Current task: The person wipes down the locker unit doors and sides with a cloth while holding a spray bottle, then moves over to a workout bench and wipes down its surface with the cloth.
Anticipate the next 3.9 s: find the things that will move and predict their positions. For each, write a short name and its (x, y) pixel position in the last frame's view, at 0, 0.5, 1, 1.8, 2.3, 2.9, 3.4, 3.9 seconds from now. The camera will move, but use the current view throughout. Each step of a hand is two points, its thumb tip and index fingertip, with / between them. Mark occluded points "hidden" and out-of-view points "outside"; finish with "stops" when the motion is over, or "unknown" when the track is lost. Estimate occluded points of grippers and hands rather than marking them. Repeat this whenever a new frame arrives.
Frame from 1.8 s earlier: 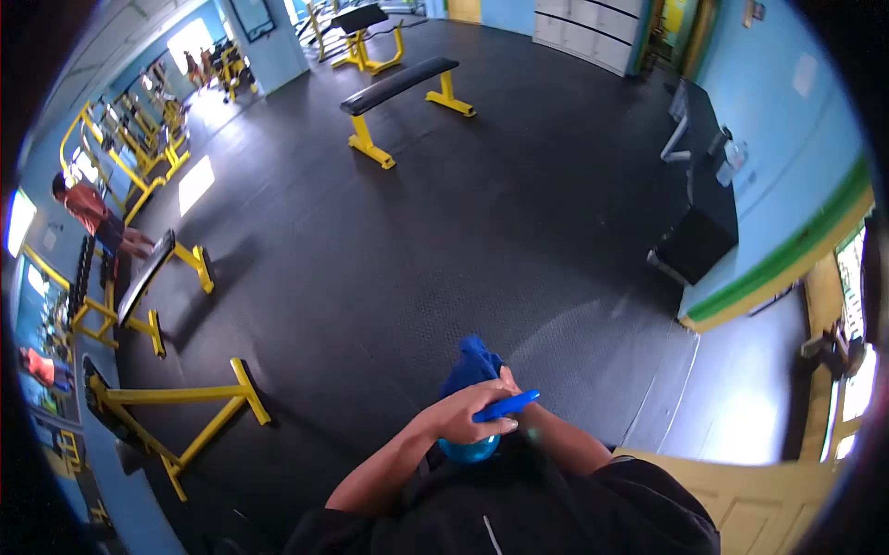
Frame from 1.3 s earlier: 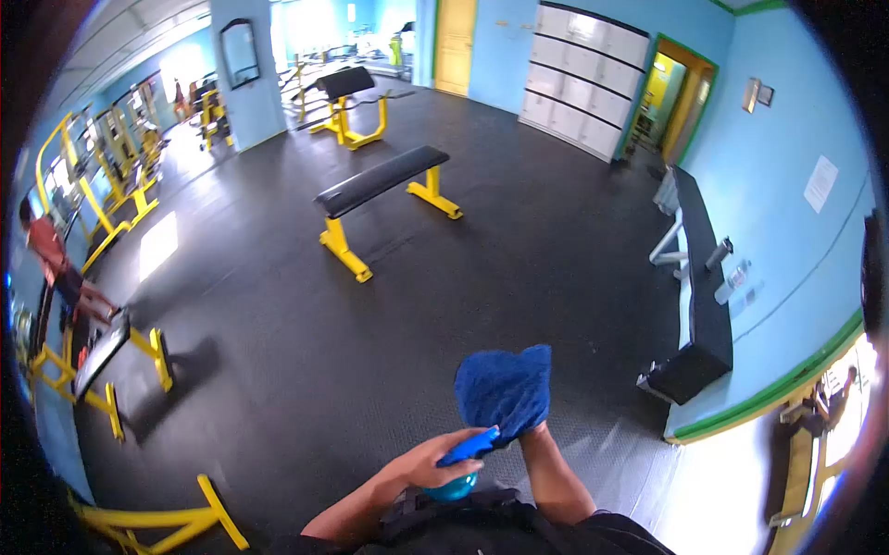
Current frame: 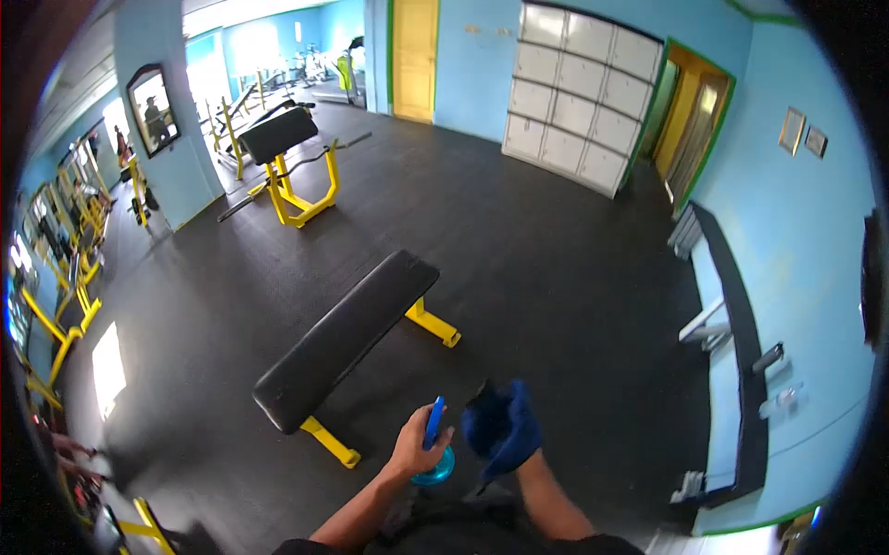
teal spray bottle with blue trigger head: (435, 448) (400, 326) (395, 290) (401, 272) (392, 267) (381, 291) (369, 316) (361, 326)
blue and grey cleaning cloth: (500, 427) (464, 303) (457, 239) (421, 271) (417, 274) (405, 292) (409, 299) (382, 324)
left hand: (451, 432)/(440, 410) (414, 315)/(405, 305) (405, 282)/(402, 281) (403, 272)/(400, 271) (396, 267)/(392, 266) (384, 289)/(378, 289) (374, 310)/(368, 310) (365, 322)/(356, 323)
right hand: (515, 400)/(486, 398) (481, 283)/(454, 283) (466, 227)/(450, 232) (416, 262)/(424, 273) (420, 275)/(420, 266) (399, 295)/(401, 287) (401, 311)/(400, 300) (391, 335)/(378, 329)

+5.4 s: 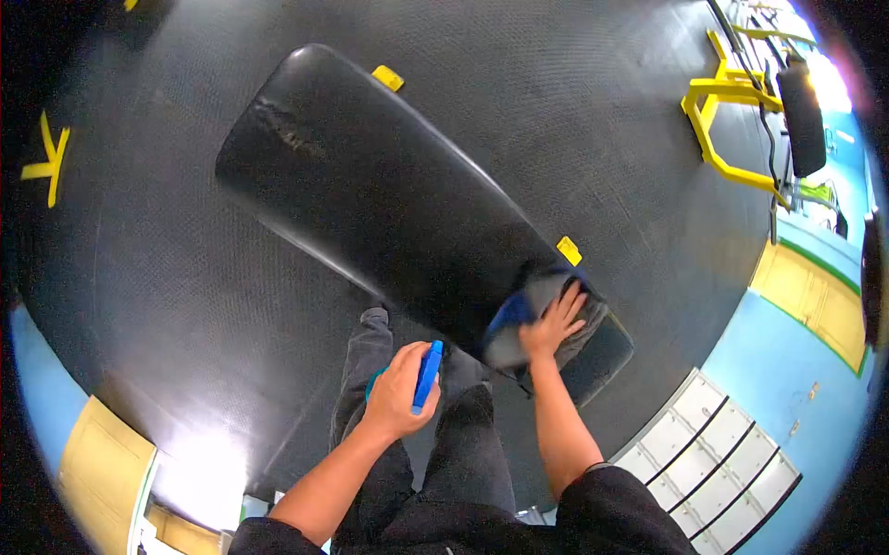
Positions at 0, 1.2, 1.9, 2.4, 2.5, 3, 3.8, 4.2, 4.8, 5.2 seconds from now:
teal spray bottle with blue trigger head: (417, 382) (347, 357) (320, 276) (189, 253) (170, 249) (166, 237) (155, 232) (243, 259) (489, 331) (581, 367)
blue and grey cleaning cloth: (542, 322) (502, 250) (428, 166) (411, 190) (347, 113) (376, 121) (325, 61) (472, 140) (575, 252) (636, 334)
left hand: (436, 379)/(426, 345) (363, 359)/(348, 318) (332, 264)/(319, 227) (204, 252)/(203, 214) (184, 244)/(184, 208) (178, 235)/(180, 200) (165, 221)/(168, 186) (258, 250)/(261, 206) (500, 329)/(504, 291) (583, 366)/(590, 339)
right hand: (514, 305)/(548, 284) (466, 245)/(501, 212) (373, 153)/(412, 122) (367, 171)/(410, 144) (304, 114)/(345, 70) (332, 133)/(372, 101) (299, 58)/(322, 61) (441, 119)/(453, 127) (556, 248)/(548, 259) (628, 328)/(620, 334)

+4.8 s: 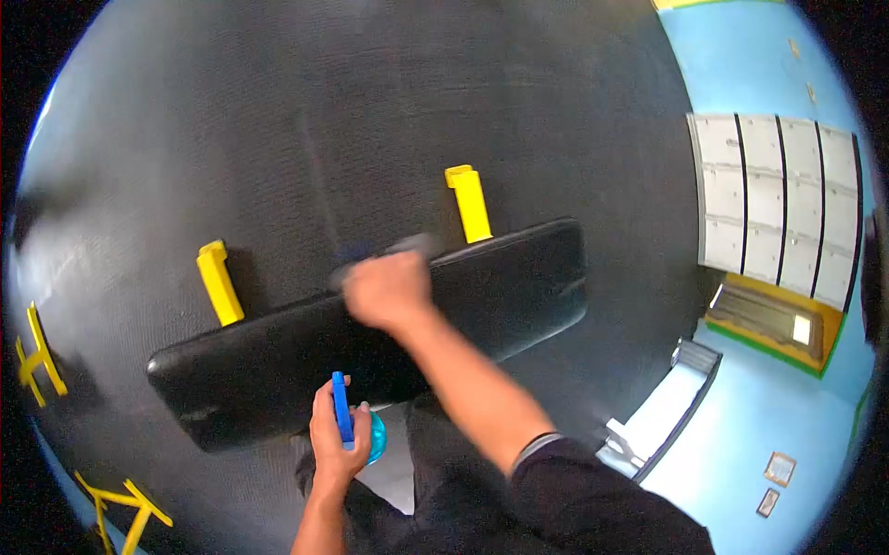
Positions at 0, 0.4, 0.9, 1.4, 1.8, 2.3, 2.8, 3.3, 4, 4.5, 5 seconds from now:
teal spray bottle with blue trigger head: (353, 422) (470, 357) (529, 365) (460, 407) (308, 491) (234, 529) (228, 539) outside outside hidden hidden
blue and grey cleaning cloth: (383, 259) (553, 211) (577, 295) (540, 350) (474, 383) (316, 461) (125, 434) (299, 502) outside outside outside
left hand: (360, 411)/(340, 383) (477, 348)/(462, 319) (535, 363)/(528, 336) (471, 415)/(470, 381) (329, 499)/(317, 468) (240, 529)/(222, 511) (230, 540)/(216, 526) outside/(222, 554) outside unknown
right hand: (358, 288)/(370, 293) (533, 221)/(536, 227) (587, 297)/(574, 300) (533, 348)/(525, 351) (472, 381)/(464, 373) (311, 454)/(316, 435) (129, 443)/(125, 430) (285, 501)/(290, 485) outside outside outside

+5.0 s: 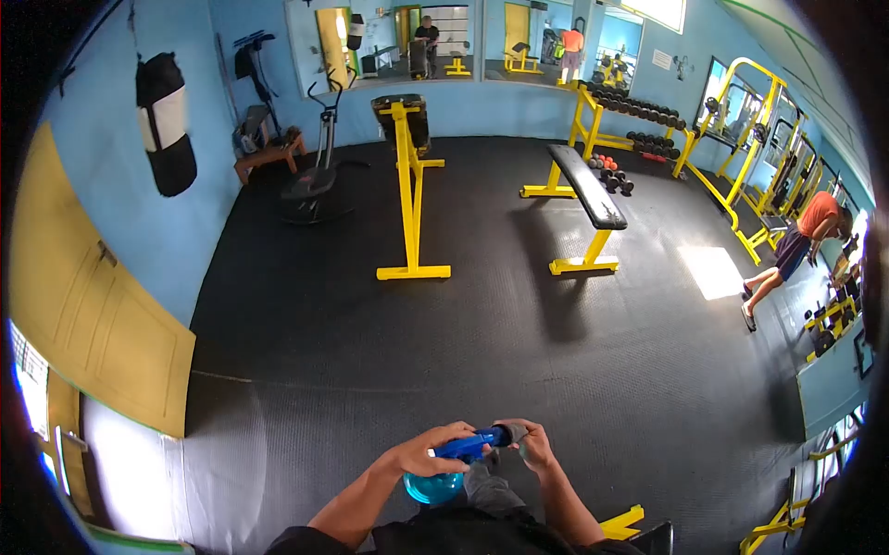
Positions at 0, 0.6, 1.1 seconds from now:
teal spray bottle with blue trigger head: (446, 468) (448, 290) (340, 210)
blue and grey cleaning cloth: (497, 465) (441, 286) (392, 199)
left hand: (467, 471)/(486, 448) (463, 285)/(469, 267) (351, 202)/(350, 197)
right hand: (505, 430)/(498, 423) (465, 308)/(457, 312) (395, 192)/(383, 194)

